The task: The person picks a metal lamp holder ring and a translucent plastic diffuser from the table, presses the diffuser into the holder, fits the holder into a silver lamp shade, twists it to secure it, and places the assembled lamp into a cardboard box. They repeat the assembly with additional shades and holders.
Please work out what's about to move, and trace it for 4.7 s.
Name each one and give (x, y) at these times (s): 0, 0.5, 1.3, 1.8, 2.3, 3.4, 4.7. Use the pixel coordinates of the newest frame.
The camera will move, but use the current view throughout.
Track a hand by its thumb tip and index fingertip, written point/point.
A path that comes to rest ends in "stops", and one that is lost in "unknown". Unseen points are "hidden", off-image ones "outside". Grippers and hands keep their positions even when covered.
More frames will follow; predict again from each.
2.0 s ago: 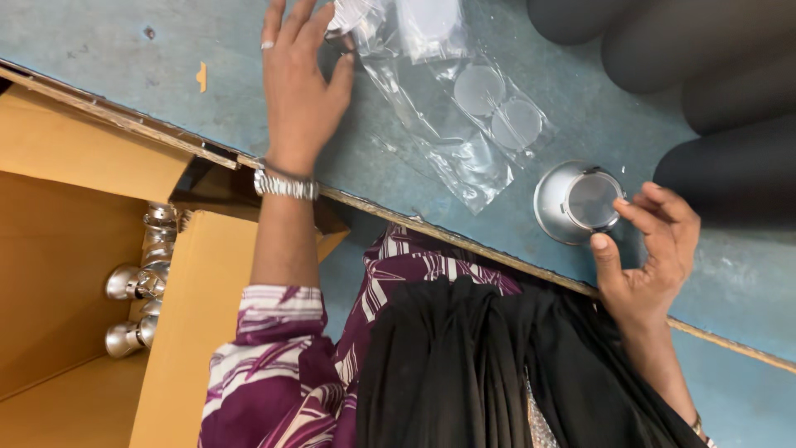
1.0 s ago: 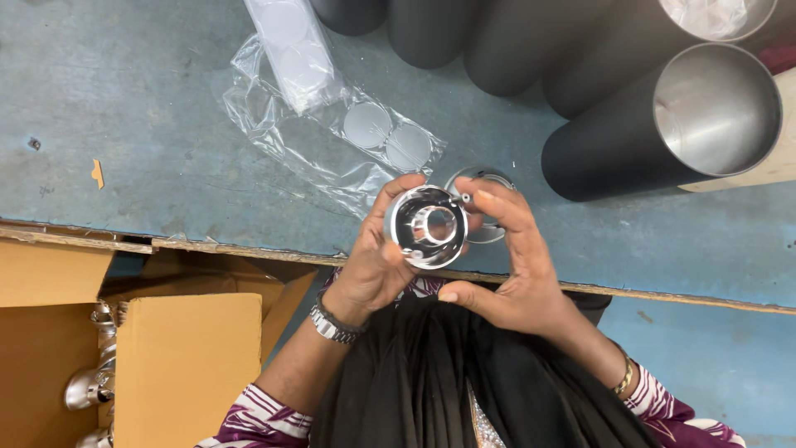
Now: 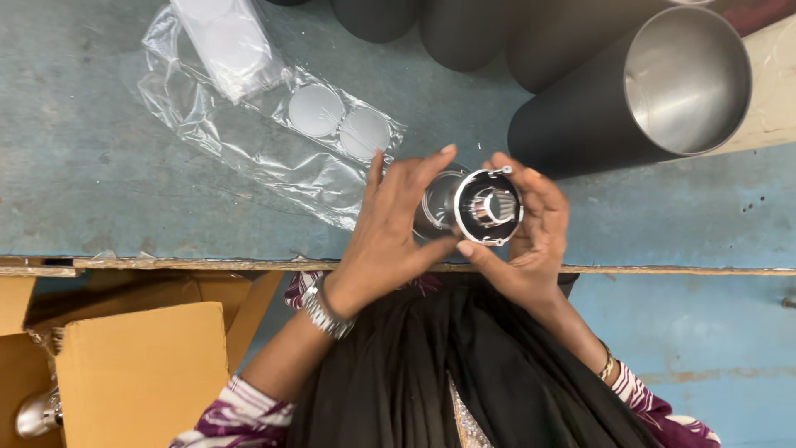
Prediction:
silver conical lamp shade: (439, 203) (430, 206) (430, 208) (424, 215) hidden (435, 200) (470, 220)
chrome lamp holder ring: (488, 207) (469, 216) (465, 217) (461, 213) (468, 211) (466, 210) (473, 156)
left hand: (463, 241)/(448, 148) (444, 249)/(432, 167) (441, 247)/(434, 169) (438, 244)/(439, 170) (499, 246)/(478, 166) (447, 275)/(407, 145) (527, 266)/(432, 156)
right hand: (463, 246)/(526, 172) (439, 245)/(492, 184) (430, 240)/(460, 188) (428, 236)/(450, 188) (451, 253)/(537, 154) (453, 265)/(505, 166) (572, 171)/(506, 141)

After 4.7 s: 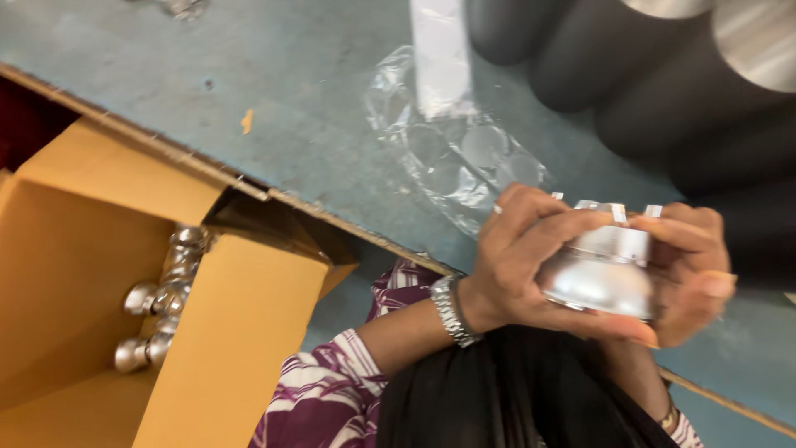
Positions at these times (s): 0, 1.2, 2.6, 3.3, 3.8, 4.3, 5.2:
silver conical lamp shade: (597, 284) (146, 291) hidden hidden hidden hidden hidden
silver conical lamp shade: hidden hidden (549, 185) (597, 272) (567, 251) stops
chrome lamp holder ring: hidden outside outside outside outside outside (353, 186)
left hand: (645, 342)/(597, 217) (172, 249)/(112, 264) (478, 218)/(471, 201) (479, 219)/(475, 209) unknown
right hand: (710, 279)/(642, 232) (498, 242)/(497, 222) (505, 260)/(602, 202) (555, 304)/(626, 246) (554, 301)/(632, 238) (570, 298)/(649, 244) (461, 156)/(481, 109)

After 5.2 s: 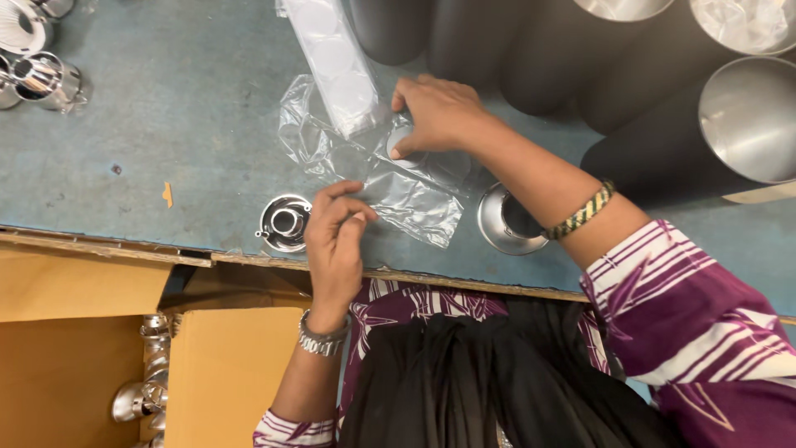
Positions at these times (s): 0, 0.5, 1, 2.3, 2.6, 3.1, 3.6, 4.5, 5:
silver conical lamp shade: (511, 219) (511, 219) (511, 219) (511, 219) (511, 219) (511, 219) (517, 241) (507, 244) (506, 243)
translucent plastic diffuser disc: (404, 147) (394, 146) (403, 135) (458, 122) (432, 189) (537, 193) (526, 229) (515, 236) (515, 234)
left hand: (356, 218)/(370, 217) (384, 172)/(371, 142) (403, 176)/(387, 135) (388, 175)/(363, 133) (410, 186)/(434, 175) (470, 272)/(438, 273) (524, 274)/(526, 183) (508, 279)/(517, 187) (515, 279)/(522, 184)
right hand: (396, 157)/(401, 106) (385, 128)/(395, 117) (403, 110)/(394, 75) (474, 122)/(461, 83) (454, 184)/(445, 156) (563, 189)/(565, 165) (548, 214)/(545, 203) (531, 221)/(529, 215) (525, 238)/(524, 214)

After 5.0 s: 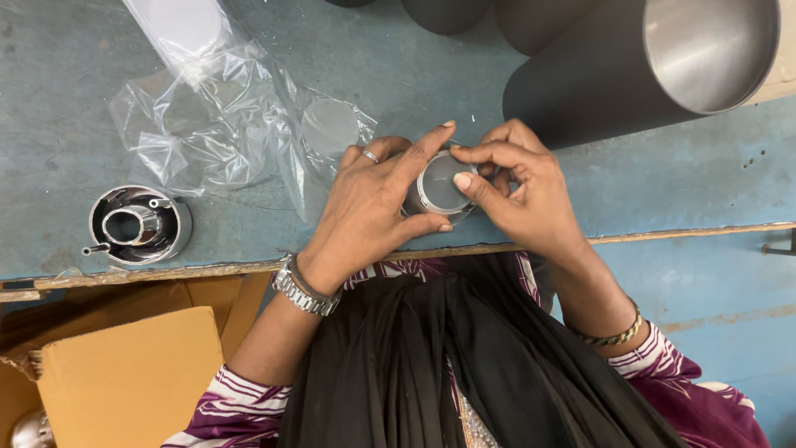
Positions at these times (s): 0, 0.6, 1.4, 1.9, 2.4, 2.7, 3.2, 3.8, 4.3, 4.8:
silver conical lamp shade: (438, 197) (445, 185) (438, 179) (438, 179) (438, 179) (438, 179) (438, 196) (430, 198) (437, 213) hidden
chrome lamp holder ring: (138, 225) (138, 225) (138, 225) (146, 211) (427, 241) (543, 252) (486, 199) (461, 195) (458, 198) (475, 205)
left hand: (452, 233)/(449, 121) (447, 231)/(442, 188) (404, 247)/(399, 219) (206, 220)/(66, 184) (453, 256)/(414, 238) (498, 310)/(523, 260) (458, 243)/(447, 137) (448, 243)/(431, 146) (484, 247)/(457, 145) (500, 242)/(478, 162)
right hand: (458, 183)/(455, 155) (457, 197)/(465, 153) (463, 224)/(469, 179) (451, 226)/(469, 171) (458, 311)/(479, 240) (497, 288)/(546, 208) (454, 243)/(551, 150) (434, 241)/(506, 153) (430, 230)/(485, 144) (465, 229)/(527, 137)

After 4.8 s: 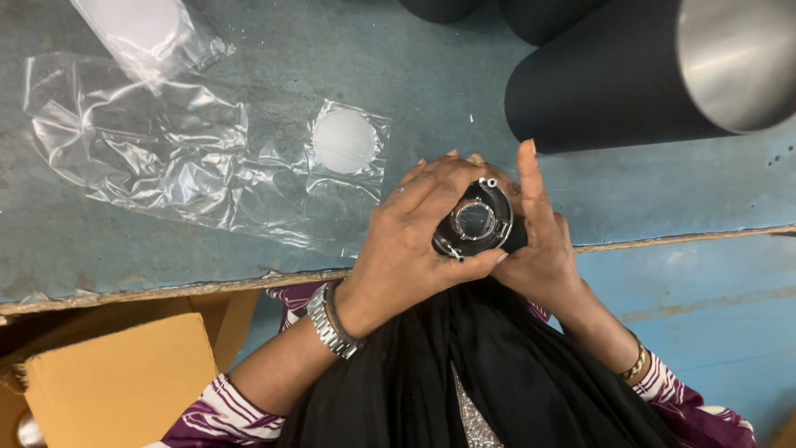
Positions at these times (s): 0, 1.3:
chrome lamp holder ring: (474, 220) (520, 237)
left hand: (502, 256)/(478, 168) (525, 352)/(501, 193)
right hand: (464, 235)/(534, 140) (540, 292)/(515, 140)

